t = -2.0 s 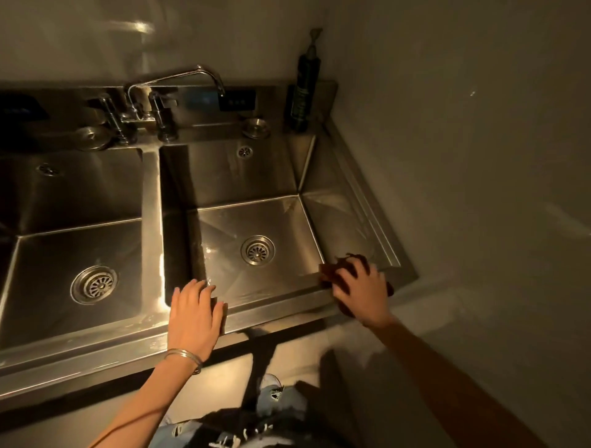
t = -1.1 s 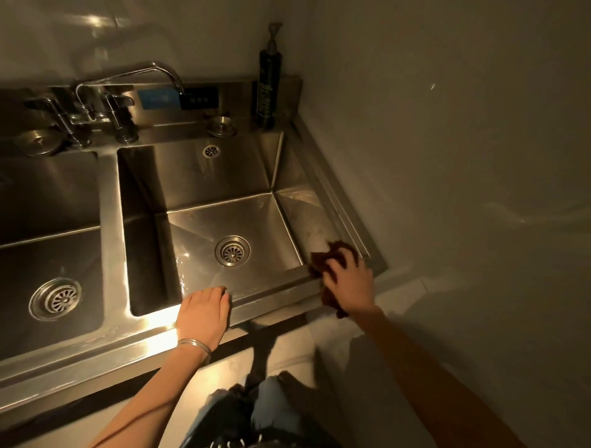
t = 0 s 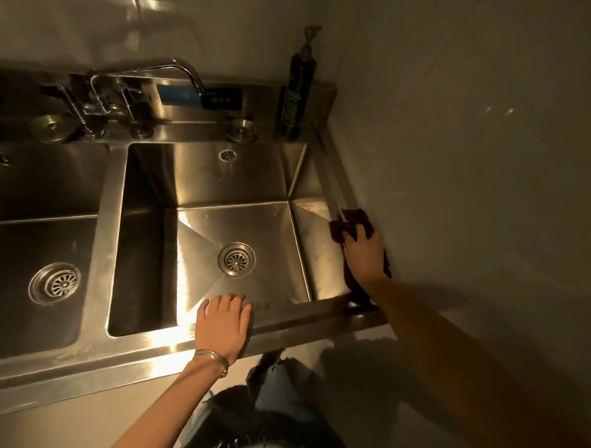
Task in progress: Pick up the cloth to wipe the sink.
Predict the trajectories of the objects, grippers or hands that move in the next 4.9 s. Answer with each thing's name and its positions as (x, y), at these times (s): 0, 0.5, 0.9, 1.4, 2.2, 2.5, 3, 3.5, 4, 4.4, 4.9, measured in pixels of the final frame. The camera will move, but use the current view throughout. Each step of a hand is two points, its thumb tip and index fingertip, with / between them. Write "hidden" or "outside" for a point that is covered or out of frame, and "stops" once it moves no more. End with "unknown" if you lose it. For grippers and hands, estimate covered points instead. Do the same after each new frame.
dark red cloth: (353, 231) (327, 166) (337, 187) (349, 309) (261, 319) (149, 346) (212, 336) (137, 292) (103, 193) (104, 187) (100, 136)
left hand: (248, 304)/(244, 305) (250, 296)/(245, 305) (250, 300)/(246, 306) (190, 324)/(187, 315) (39, 384)/(34, 364) (8, 397)/(1, 377) (57, 365)/(55, 351) (40, 339)/(46, 327) (87, 272)/(79, 267) (115, 250)/(89, 236) (123, 248)/(98, 226)
right hand: (350, 246)/(349, 232) (329, 177)/(329, 173) (334, 207)/(336, 196) (343, 317)/(347, 313) (259, 336)/(263, 323) (145, 370)/(150, 352) (206, 363)/(206, 334) (104, 269)/(113, 258) (91, 202)/(98, 178) (106, 207)/(106, 170) (101, 147)/(110, 133)

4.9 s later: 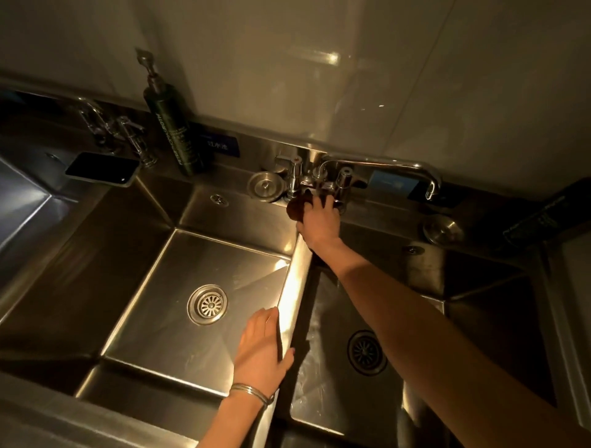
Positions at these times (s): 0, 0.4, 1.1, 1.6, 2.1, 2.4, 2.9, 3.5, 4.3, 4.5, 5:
dark red cloth: (300, 206) (355, 268) (510, 260) (500, 248) (451, 227) (370, 204) (394, 210) (480, 265) (547, 273) outside (537, 273)
round metal drain stopper: (442, 229) (442, 229) (447, 231) (439, 236) (365, 270) (339, 284) (342, 260) (387, 221) (382, 215) stops
dark green pump bottle: (545, 222) (545, 222) (545, 222) (545, 222) (545, 222) (545, 222) (545, 222) (545, 222) (545, 222) (545, 222) (554, 208)
left hand: (295, 345)/(278, 307) (302, 343)/(284, 297) (444, 237)/(450, 224) (442, 231)/(439, 220) (362, 287)/(368, 274) (341, 289)/(340, 285) (342, 264)/(343, 262) (383, 224)/(385, 220) (441, 277)/(448, 263) (528, 239)/(515, 205) (569, 230)/(542, 199)
right hand: (298, 218)/(309, 203) (355, 273)/(361, 263) (519, 264)/(514, 253) (505, 257)/(504, 243) (444, 231)/(454, 222) (362, 217)/(366, 202) (387, 222)/(393, 208) (484, 279)/(482, 261) (552, 281)/(552, 259) (572, 274)/(585, 255) (521, 322)/(537, 293)

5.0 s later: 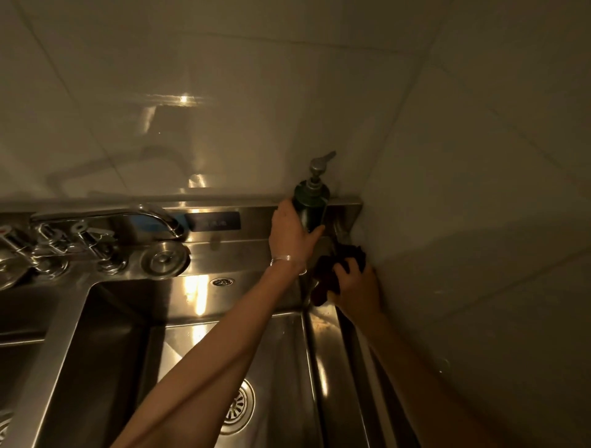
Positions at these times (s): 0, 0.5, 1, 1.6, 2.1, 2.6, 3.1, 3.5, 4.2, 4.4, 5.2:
dark red cloth: (332, 268) (273, 249) (272, 258) (238, 271) (245, 264) (305, 263) (323, 296) (321, 296) (317, 410) outside outside
dark green pump bottle: (310, 209) (183, 333) (172, 363) (166, 355) (183, 322) (237, 234) (255, 213) (258, 214) (255, 223) (255, 223) hidden
left hand: (323, 226)/(296, 203) (203, 351)/(174, 313) (194, 384)/(165, 346) (190, 372)/(159, 336) (208, 339)/(174, 309) (259, 253)/(225, 221) (273, 225)/(242, 200) (272, 227)/(241, 199) outside outside outside
right hand: (330, 321)/(338, 287) (271, 249)/(280, 236) (273, 274)/(275, 256) (246, 285)/(243, 270) (249, 273)/(243, 255) (310, 269)/(305, 251) (317, 320)/(316, 307) (319, 319)/(321, 313) (310, 439)/(313, 425) outside outside/(154, 435)

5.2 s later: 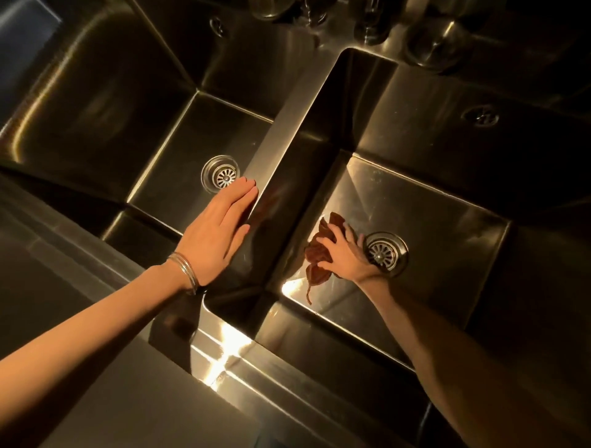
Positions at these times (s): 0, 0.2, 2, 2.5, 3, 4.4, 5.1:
dark red cloth: (320, 253) (319, 246) (332, 175) (310, 178) (312, 200) (276, 266) (274, 279)
left hand: (255, 220)/(254, 190) (251, 217)/(253, 187) (241, 222)/(251, 190) (241, 221)/(254, 188) (244, 217)/(255, 189) (206, 292)/(189, 258) (217, 317)/(206, 276)
right hand: (320, 260)/(319, 236) (303, 272)/(312, 243) (324, 183)/(335, 153) (306, 185)/(322, 153) (314, 210)/(333, 182) (268, 284)/(280, 266) (285, 289)/(271, 279)

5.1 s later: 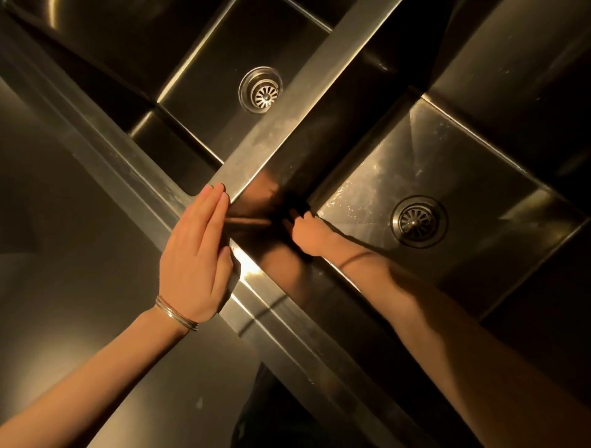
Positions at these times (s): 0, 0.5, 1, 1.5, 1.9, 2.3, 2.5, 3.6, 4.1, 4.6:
dark red cloth: (295, 218) (341, 295) (357, 316) (369, 305) (374, 308) (391, 305) (401, 310) (423, 329) (460, 419) (406, 369)
left hand: (231, 239)/(226, 193) (246, 256)/(260, 228) (257, 263)/(258, 247) (268, 270)/(261, 264) (266, 270)/(261, 264) (304, 265)/(314, 230) (374, 245)/(403, 220) (397, 328)/(415, 343) (435, 374)/(463, 424) (401, 350)/(421, 388)
right hand: (305, 231)/(291, 217) (374, 344)/(335, 287) (399, 398)/(351, 327) (382, 342)/(361, 298) (399, 334)/(365, 297) (415, 330)/(392, 299) (420, 320)/(417, 305) (332, 348)/(341, 328) (327, 348)/(345, 324) (325, 352)/(348, 324)

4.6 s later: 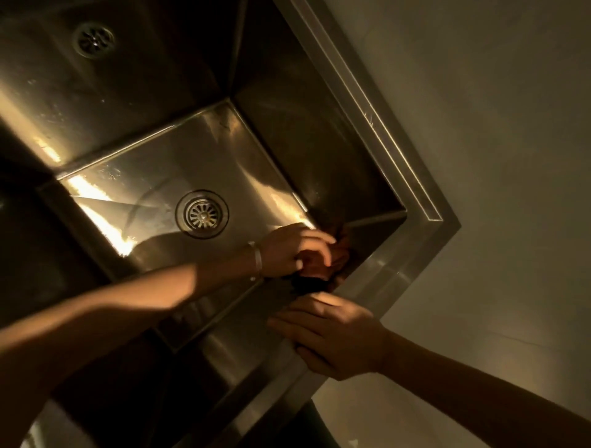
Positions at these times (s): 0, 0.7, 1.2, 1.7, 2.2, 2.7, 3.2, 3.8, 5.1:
dark red cloth: (318, 262) (290, 234) (356, 202) (277, 211) (279, 212) (329, 128) (300, 164) (283, 123) (274, 193)
left hand: (304, 263)/(331, 255) (300, 248)/(307, 236) (353, 203)/(361, 194) (297, 237)/(302, 217) (293, 223)/(307, 200) (324, 144)/(339, 120) (303, 191)/(305, 148) (284, 139)/(271, 114) (283, 212)/(285, 213)
right hand: (295, 341)/(275, 315) (296, 327)/(275, 305) (356, 274)/(334, 254) (358, 277)/(334, 258) (355, 277)/(332, 258) (355, 278)/(329, 260) (365, 204)/(345, 195) (359, 216)/(342, 210) (363, 220)/(342, 216)

